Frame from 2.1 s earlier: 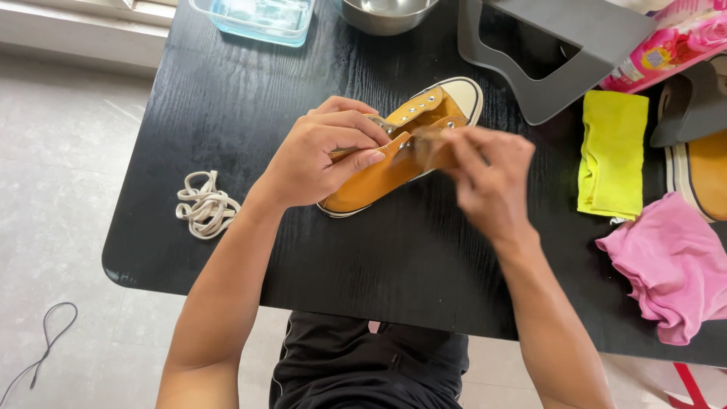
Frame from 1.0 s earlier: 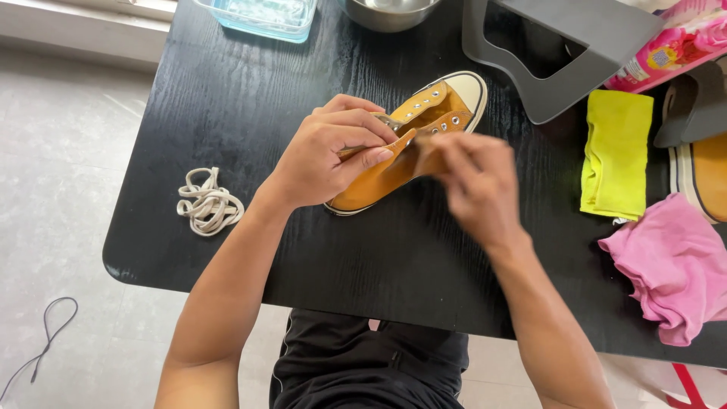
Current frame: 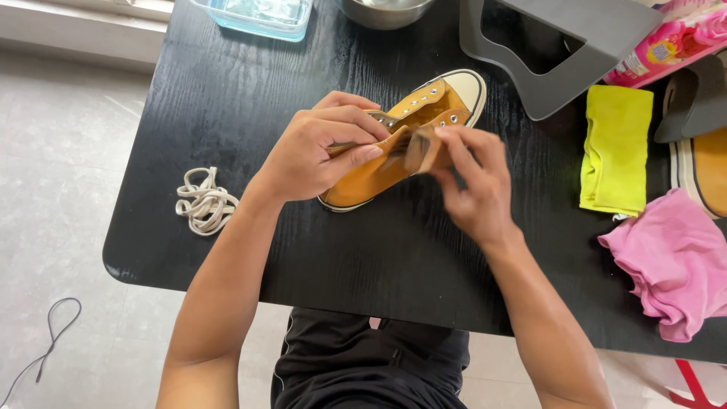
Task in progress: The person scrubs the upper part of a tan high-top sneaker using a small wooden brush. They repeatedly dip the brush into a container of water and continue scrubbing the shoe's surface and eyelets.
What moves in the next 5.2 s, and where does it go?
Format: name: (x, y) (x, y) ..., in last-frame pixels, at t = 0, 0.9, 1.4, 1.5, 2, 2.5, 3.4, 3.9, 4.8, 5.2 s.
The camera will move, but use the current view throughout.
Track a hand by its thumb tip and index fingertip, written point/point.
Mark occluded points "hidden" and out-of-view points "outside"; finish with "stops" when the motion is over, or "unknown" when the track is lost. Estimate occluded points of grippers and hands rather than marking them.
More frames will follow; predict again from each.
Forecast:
small wooden brush: (428, 151) (435, 146) (428, 148) (444, 136) (434, 142) (429, 152) (436, 151) (426, 155) (405, 181) (427, 158)
left hand: (382, 149)/(380, 155) (381, 150)/(380, 156) (379, 145)/(378, 152) (380, 147)/(381, 152) (379, 146)/(379, 152) (382, 155)/(383, 156) (383, 155)/(382, 157) (383, 155)/(382, 156) (368, 130)/(360, 141) (370, 131)/(363, 141)
right hand: (427, 166)/(442, 133) (434, 162)/(440, 129) (433, 166)/(431, 132) (457, 158)/(454, 120) (442, 159)/(446, 124) (427, 170)/(435, 127) (435, 172)/(450, 126) (426, 176)/(445, 124) (409, 201)/(406, 161) (421, 182)/(430, 141)

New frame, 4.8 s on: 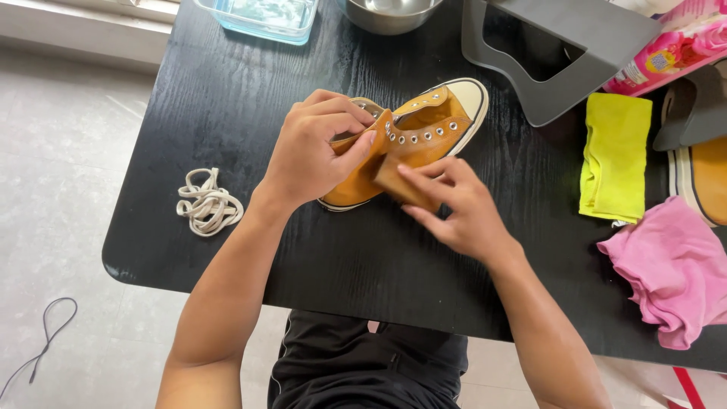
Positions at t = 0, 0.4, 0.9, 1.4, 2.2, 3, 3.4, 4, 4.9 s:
small wooden brush: (407, 184) (429, 162) (441, 159) (466, 142) (485, 132) (463, 140) (460, 148) (436, 162) (431, 158)
left hand: (372, 133)/(364, 143) (374, 133)/(367, 144) (374, 134)/(369, 144) (378, 143)/(373, 150) (381, 156)/(373, 163) (378, 157)/(368, 166) (375, 166)/(363, 174) (377, 164)/(365, 172) (375, 160)/(363, 168)
right hand: (410, 204)/(408, 164) (423, 185)/(432, 144) (436, 183)/(445, 140) (456, 163)/(473, 121) (478, 148)/(498, 110) (468, 158)/(471, 122) (472, 164)/(466, 132) (443, 174)/(440, 144) (431, 173)/(432, 142)

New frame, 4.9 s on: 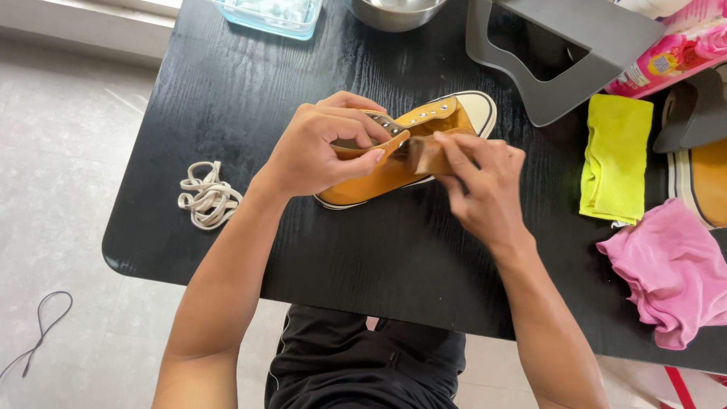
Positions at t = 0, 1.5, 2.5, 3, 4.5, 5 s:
small wooden brush: (435, 155) (428, 155) (415, 164) (434, 150) (420, 167) (437, 148)
right hand: (435, 170)/(437, 139) (427, 174)/(463, 129) (409, 177)/(430, 140) (425, 169)/(449, 132) (418, 178)/(433, 143) (437, 163)/(451, 128)

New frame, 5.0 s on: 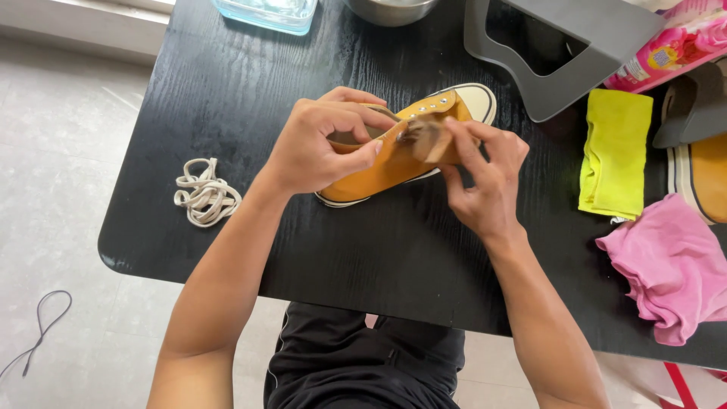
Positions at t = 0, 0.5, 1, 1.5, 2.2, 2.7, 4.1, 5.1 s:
small wooden brush: (434, 142) (430, 149) (424, 148) (425, 147) (422, 158) (441, 140) (403, 149) (414, 143)
left hand: (379, 145)/(370, 155) (381, 146)/(371, 157) (379, 146)/(369, 156) (377, 141)/(366, 152) (380, 146)/(367, 156) (357, 124)/(343, 133) (366, 130)/(368, 132) (371, 133)/(372, 134)
right hand: (434, 157)/(448, 121) (422, 161)/(443, 125) (429, 161)/(435, 125) (429, 163)/(432, 128) (439, 154)/(432, 134) (457, 148)/(452, 120) (409, 161)/(418, 127) (416, 158)/(423, 124)

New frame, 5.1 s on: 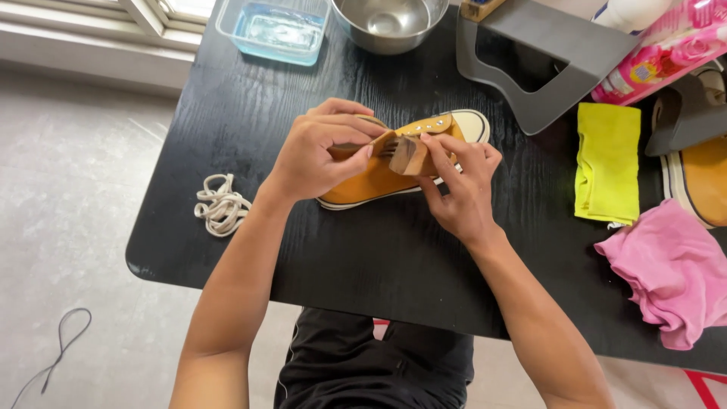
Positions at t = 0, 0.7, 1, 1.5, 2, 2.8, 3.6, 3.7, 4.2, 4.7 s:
small wooden brush: (413, 157) (439, 156) (439, 164) (451, 155) (448, 160) (425, 164) (426, 166) (436, 159) (412, 182) (425, 169)
left hand: (372, 147)/(374, 148) (368, 145)/(369, 145) (370, 142)/(370, 144) (370, 142)/(371, 144) (375, 143)/(375, 146) (390, 151)/(394, 151) (387, 152)/(392, 152) (389, 154)/(393, 153) (382, 149)/(391, 159) (388, 147)/(391, 158)
right hand: (416, 170)/(420, 139) (450, 167)/(444, 140) (457, 173)/(454, 144) (467, 164)/(453, 144) (462, 171)/(450, 149) (425, 177)/(447, 144) (415, 183)/(437, 152) (421, 178)/(449, 146) (408, 195)/(428, 159) (425, 182)/(432, 149)

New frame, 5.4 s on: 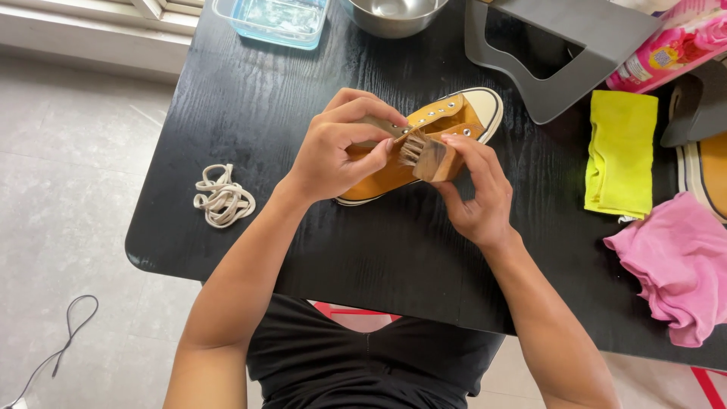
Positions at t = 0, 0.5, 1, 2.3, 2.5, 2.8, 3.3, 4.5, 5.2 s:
small wooden brush: (433, 158) (451, 147) (497, 135) (448, 140) (434, 156) (459, 143) (464, 137) (477, 154) (476, 154)
left hand: (392, 140)/(397, 148) (390, 144)/(396, 146) (387, 145)/(401, 150) (390, 145)/(396, 147) (390, 142)/(397, 145) (388, 141)/(396, 144) (389, 136)/(397, 137) (353, 134)/(365, 111) (361, 137)/(363, 121)
right hand: (427, 177)/(448, 140) (460, 163)/(459, 128) (520, 157)/(506, 119) (440, 160)/(462, 127) (436, 165)/(444, 136) (469, 160)/(467, 131) (462, 150)/(477, 121) (478, 148)/(496, 129) (469, 149)/(473, 135)

